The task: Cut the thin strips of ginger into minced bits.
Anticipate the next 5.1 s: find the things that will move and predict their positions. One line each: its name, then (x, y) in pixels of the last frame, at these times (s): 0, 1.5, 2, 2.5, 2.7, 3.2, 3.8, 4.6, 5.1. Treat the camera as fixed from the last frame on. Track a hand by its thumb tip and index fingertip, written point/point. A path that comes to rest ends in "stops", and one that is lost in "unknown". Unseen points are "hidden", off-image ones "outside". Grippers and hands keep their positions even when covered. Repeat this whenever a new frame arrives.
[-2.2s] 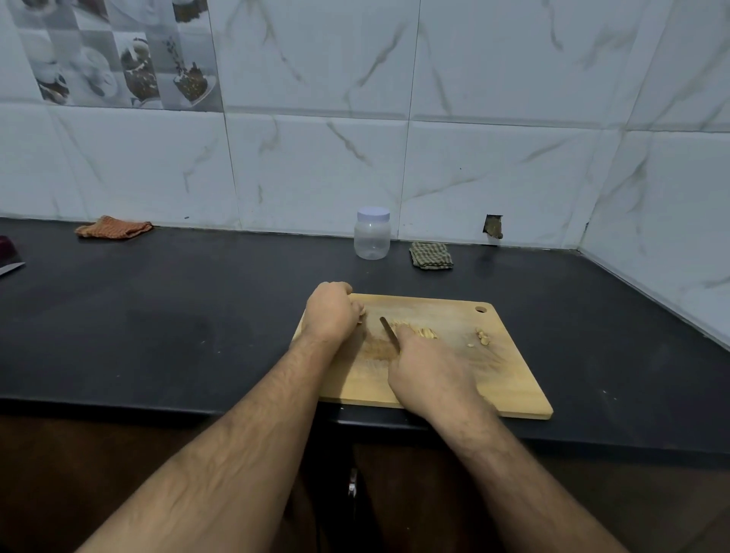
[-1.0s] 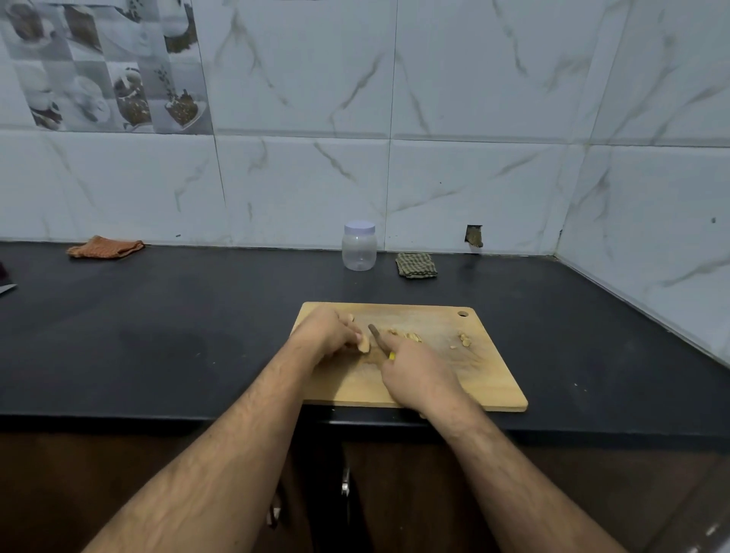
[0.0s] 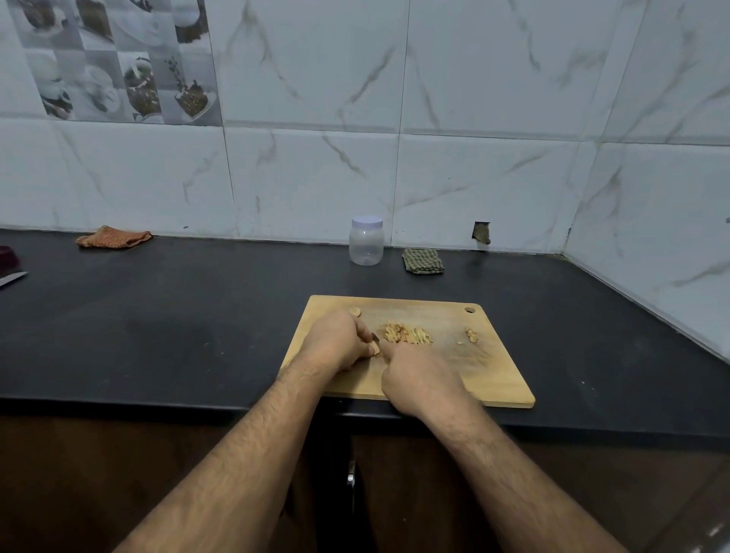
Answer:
small knife with yellow handle: (379, 342) (380, 349) (382, 345) (378, 343) (375, 342) (382, 357) (375, 342) (381, 360) (372, 342)
right hand: (397, 367)/(376, 333) (399, 379)/(382, 336) (401, 375)/(386, 331) (398, 371)/(380, 332) (394, 368)/(374, 334) (405, 395)/(382, 347) (397, 372)/(376, 336) (406, 397)/(382, 346) (393, 368)/(371, 333)

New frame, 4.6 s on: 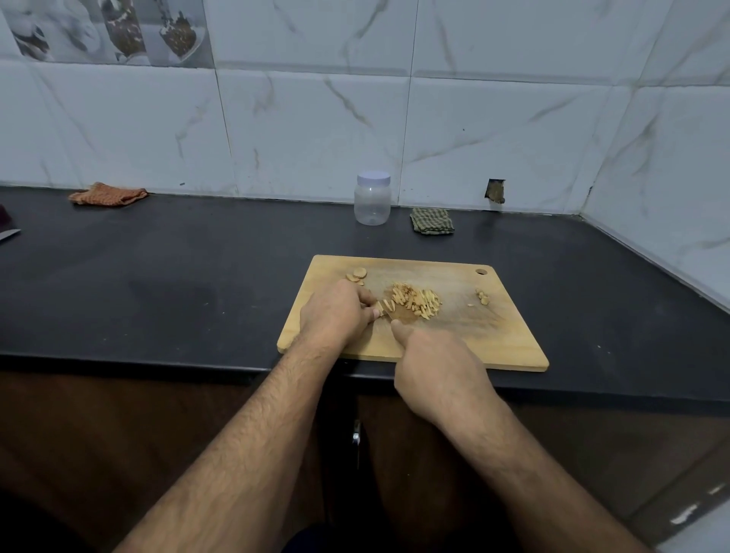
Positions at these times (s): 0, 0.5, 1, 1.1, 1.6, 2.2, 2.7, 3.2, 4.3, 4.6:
small knife with yellow handle: (389, 320) (380, 302) (383, 314) (386, 317) (383, 306) (375, 301) (381, 309) (387, 305) (384, 319) (384, 308)
right hand: (415, 358)/(390, 306) (401, 329)/(378, 293) (408, 352)/(382, 306) (412, 360)/(387, 313) (404, 340)/(386, 297) (397, 330)/(371, 295) (406, 348)/(383, 298) (408, 336)/(388, 295) (408, 359)/(384, 306) (407, 347)/(386, 298)

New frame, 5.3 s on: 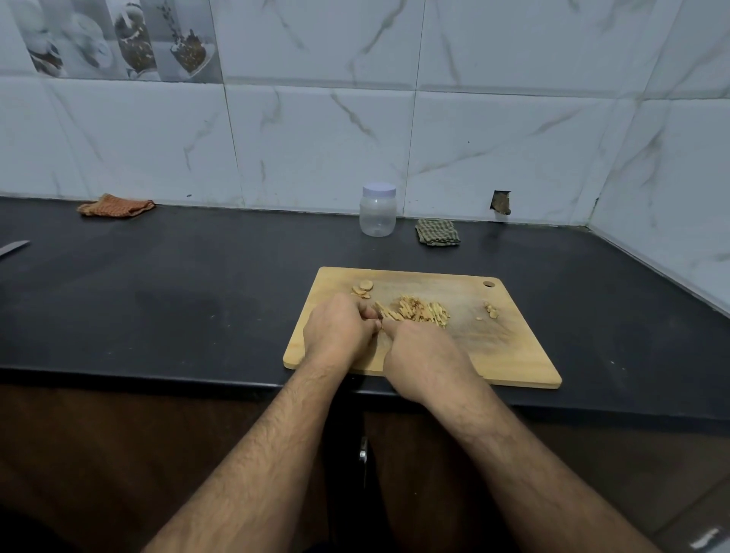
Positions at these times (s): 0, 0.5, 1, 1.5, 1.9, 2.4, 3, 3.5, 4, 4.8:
small knife with yellow handle: (380, 318) (394, 326) (382, 318) (387, 330) (395, 325) (391, 325) (399, 311) (402, 301) (402, 300) (401, 318)
round ginger slice: (366, 285) (366, 285) (366, 285) (366, 285) (366, 285) (366, 285) (366, 285) (370, 285) (370, 276) (385, 321)
left hand: (379, 315)/(376, 318) (378, 318)/(377, 325) (375, 317)/(374, 322) (376, 317)/(376, 323) (375, 317)/(376, 323) (359, 304)/(366, 303) (343, 283)/(350, 270) (371, 284)/(364, 285) (370, 276)/(369, 272) (385, 324)/(381, 313)
right hand: (403, 351)/(375, 306) (419, 365)/(395, 315) (406, 353)/(382, 310) (417, 373)/(389, 322) (422, 363)/(397, 316) (420, 357)/(392, 316) (420, 329)/(396, 299) (406, 315)/(406, 303) (408, 316)/(404, 286) (419, 331)/(396, 300)

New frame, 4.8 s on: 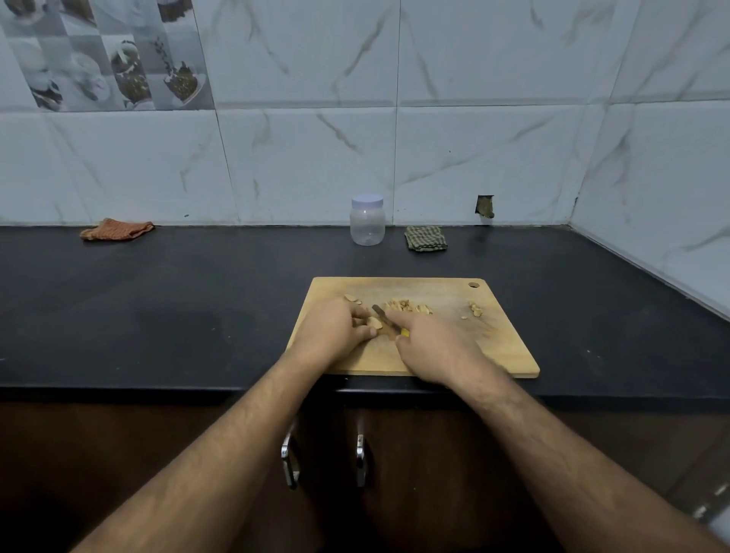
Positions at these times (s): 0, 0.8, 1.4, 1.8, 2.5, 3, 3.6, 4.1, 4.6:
right hand: (404, 332)/(382, 304) (409, 341)/(379, 312) (405, 341)/(380, 311) (399, 336)/(374, 310) (408, 342)/(384, 309) (399, 339)/(373, 315) (417, 366)/(387, 320) (403, 344)/(376, 311) (399, 343)/(370, 313)

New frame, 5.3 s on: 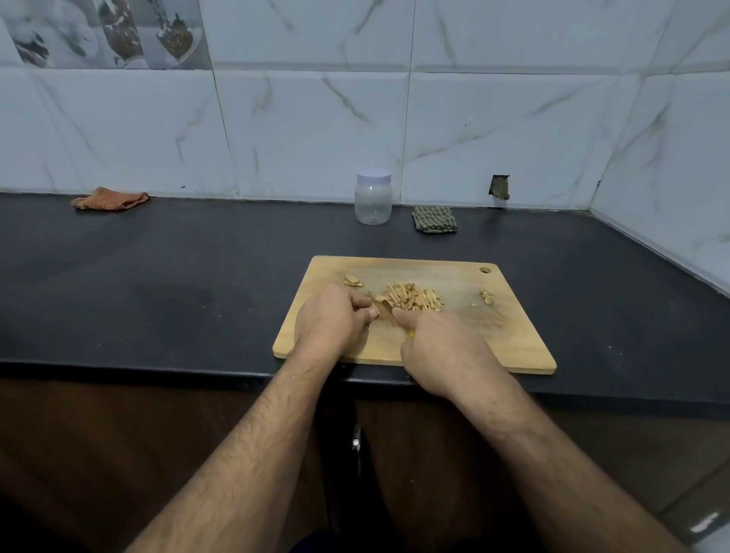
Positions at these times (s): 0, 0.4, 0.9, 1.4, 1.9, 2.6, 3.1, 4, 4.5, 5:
small knife with yellow handle: (392, 311) (379, 305) (384, 317) (383, 307) (377, 307) (382, 312) (379, 309) (385, 316) (388, 316) (378, 306)
right hand: (418, 341)/(389, 296) (403, 329)/(374, 293) (415, 352)/(385, 305) (407, 332)/(380, 292) (398, 331)/(373, 293) (411, 345)/(383, 300) (399, 331)/(376, 291) (418, 346)/(380, 303) (420, 345)/(388, 303) (400, 330)/(374, 292)

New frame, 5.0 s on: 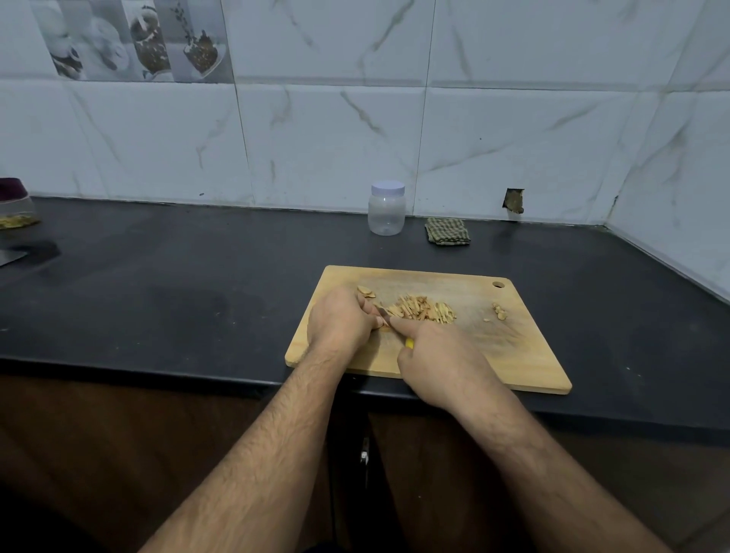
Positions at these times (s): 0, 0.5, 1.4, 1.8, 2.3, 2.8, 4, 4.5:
small knife with yellow handle: (390, 320) (388, 324) (386, 327) (392, 315) (404, 307) (404, 305) (396, 323) (401, 321)
thin ginger slice: (365, 291) (365, 291) (365, 291) (365, 291) (367, 291) (376, 287) (386, 324) (388, 325)
left hand: (378, 315)/(377, 318) (378, 313)/(378, 317) (365, 308)/(371, 313) (351, 282)/(354, 279) (365, 285)/(365, 288) (373, 280)/(375, 280) (386, 320)/(383, 321) (386, 320)/(386, 315)
right hand: (412, 346)/(386, 306) (413, 345)/(380, 306) (411, 353)/(385, 313) (414, 335)/(389, 297) (420, 323)/(404, 290) (419, 322)/(402, 287) (426, 352)/(395, 311) (428, 349)/(400, 307)

